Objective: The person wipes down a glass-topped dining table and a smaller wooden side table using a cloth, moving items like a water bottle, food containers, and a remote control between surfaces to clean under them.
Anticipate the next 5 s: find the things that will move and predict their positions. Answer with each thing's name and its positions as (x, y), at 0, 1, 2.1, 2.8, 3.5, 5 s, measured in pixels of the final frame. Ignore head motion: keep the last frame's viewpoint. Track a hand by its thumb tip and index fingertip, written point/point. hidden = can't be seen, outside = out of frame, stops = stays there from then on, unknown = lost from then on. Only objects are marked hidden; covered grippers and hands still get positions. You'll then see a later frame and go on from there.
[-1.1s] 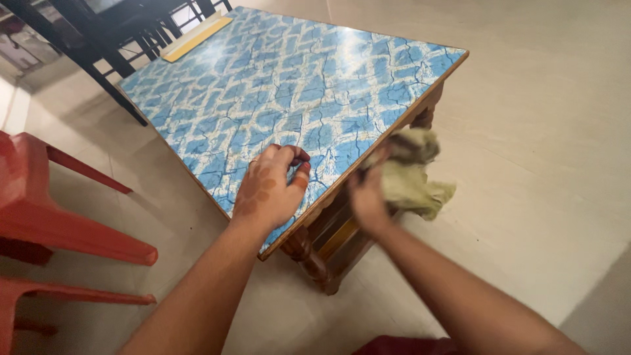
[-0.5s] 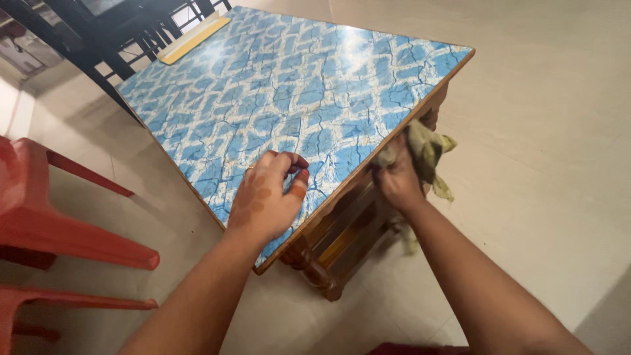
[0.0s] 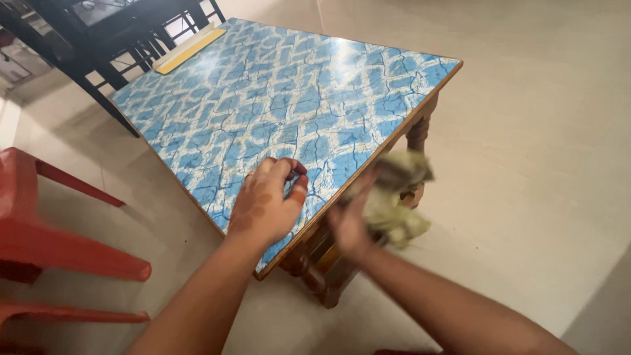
olive green cloth: (396, 197) (394, 202) (406, 181) (452, 172) (454, 196) (441, 180)
left hand: (303, 180)/(301, 173) (302, 181)/(299, 174) (299, 230)/(326, 172) (345, 150)/(326, 143) (367, 116)/(355, 110) (365, 123)/(360, 121)
right hand: (341, 210)/(369, 178) (331, 215)/(356, 181) (440, 102)/(413, 105) (495, 105)/(484, 103) (403, 168)/(416, 158) (412, 168)/(409, 163)

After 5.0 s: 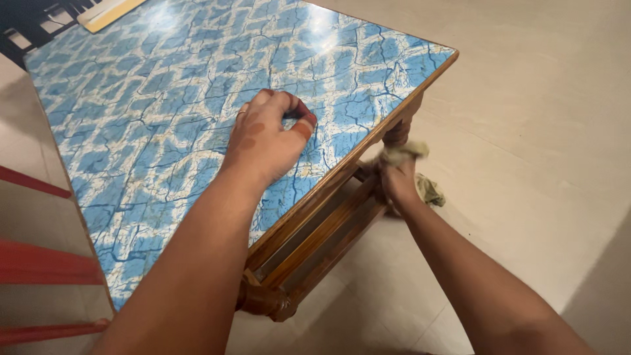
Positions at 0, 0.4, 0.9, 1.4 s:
olive green cloth: (414, 176) (406, 162) (414, 162) (403, 199)
right hand: (383, 163)/(380, 157) (385, 160)/(390, 147) (367, 158)/(369, 147) (390, 212)/(384, 198)

